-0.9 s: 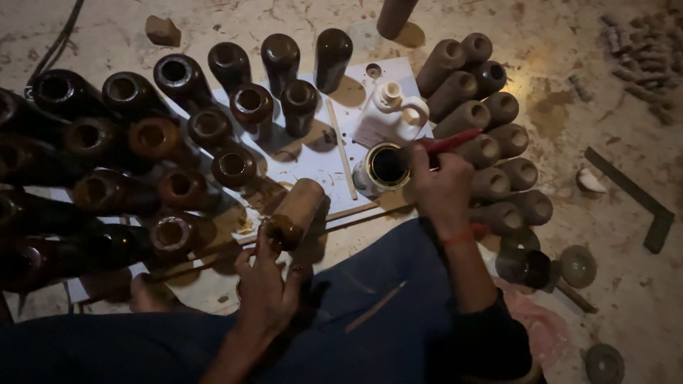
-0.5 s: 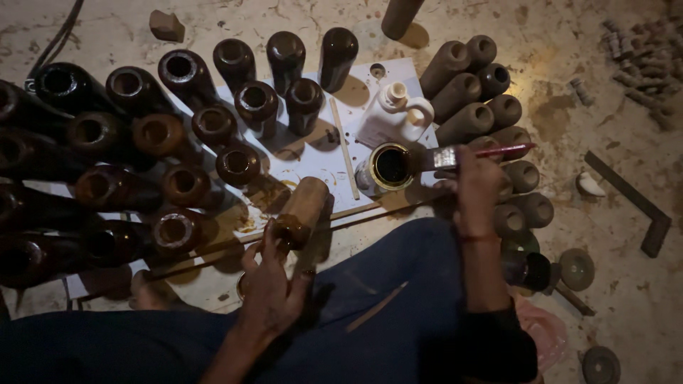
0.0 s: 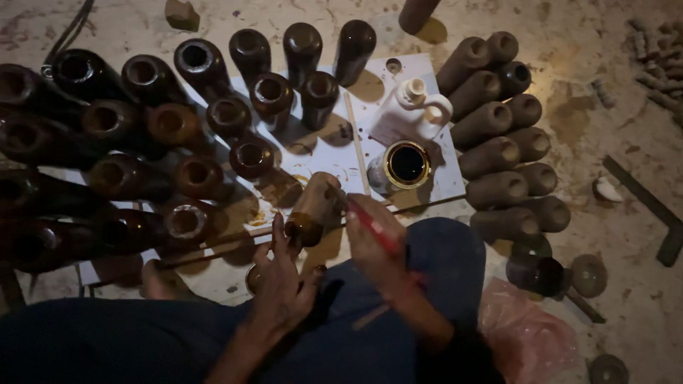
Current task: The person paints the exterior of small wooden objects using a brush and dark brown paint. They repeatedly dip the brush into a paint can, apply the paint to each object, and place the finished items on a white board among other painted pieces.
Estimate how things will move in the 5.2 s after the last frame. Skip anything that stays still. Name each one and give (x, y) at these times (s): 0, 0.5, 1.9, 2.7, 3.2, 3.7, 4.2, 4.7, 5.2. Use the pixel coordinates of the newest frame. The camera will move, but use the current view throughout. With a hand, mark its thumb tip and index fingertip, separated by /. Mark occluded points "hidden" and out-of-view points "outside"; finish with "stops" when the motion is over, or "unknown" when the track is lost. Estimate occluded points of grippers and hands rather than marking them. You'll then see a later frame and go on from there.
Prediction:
red-handled paintbrush: (365, 219) (349, 230) (367, 239) (367, 192) (371, 194) (355, 276) (378, 204) (372, 205) (366, 216)
left hand: (322, 266)/(277, 215) (315, 260)/(272, 214) (329, 276)/(294, 225) (329, 274)/(319, 237) (328, 269)/(317, 234) (315, 268)/(287, 217) (314, 270)/(281, 215) (308, 268)/(273, 214) (294, 262)/(253, 210)
right hand: (356, 221)/(354, 211) (338, 223)/(340, 205) (341, 233)/(336, 227) (360, 194)/(358, 191) (356, 194)/(348, 191) (343, 263)/(336, 248) (366, 200)/(360, 192) (356, 207)/(355, 197) (356, 213)/(355, 201)

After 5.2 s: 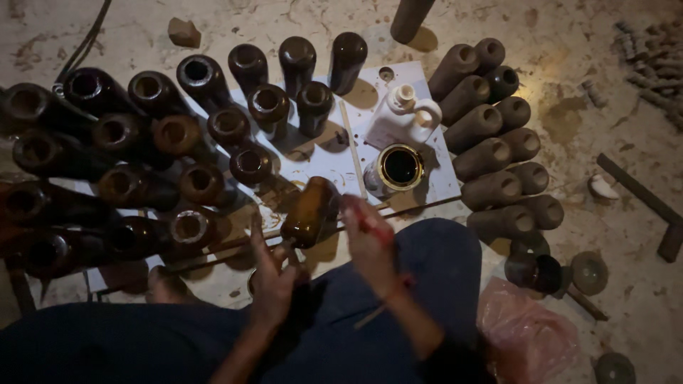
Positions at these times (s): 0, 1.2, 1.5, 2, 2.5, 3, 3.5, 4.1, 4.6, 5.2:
red-handled paintbrush: (363, 219) (413, 216) (426, 217) (435, 216) (460, 193) (440, 149) (473, 160) (361, 222) (348, 253) (334, 273)
turned wooden piece: (309, 212) (308, 191) (320, 178) (331, 189) (312, 195) (301, 210) (301, 211) (305, 214) stops
left hand: (294, 266)/(254, 217) (311, 196)/(280, 162) (335, 161)/(306, 136) (336, 202)/(356, 158) (301, 188)/(266, 135) (273, 235)/(240, 202) (287, 244)/(242, 216) (288, 250)/(252, 223) (291, 250)/(258, 222) (291, 247)/(259, 218)
right hand: (353, 216)/(352, 205) (412, 210)/(400, 197) (425, 210)/(409, 199) (439, 208)/(421, 199) (458, 178)/(446, 181) (421, 148)/(426, 151) (470, 146)/(459, 162) (353, 219)/(351, 210) (337, 250)/(334, 233) (328, 267)/(326, 254)

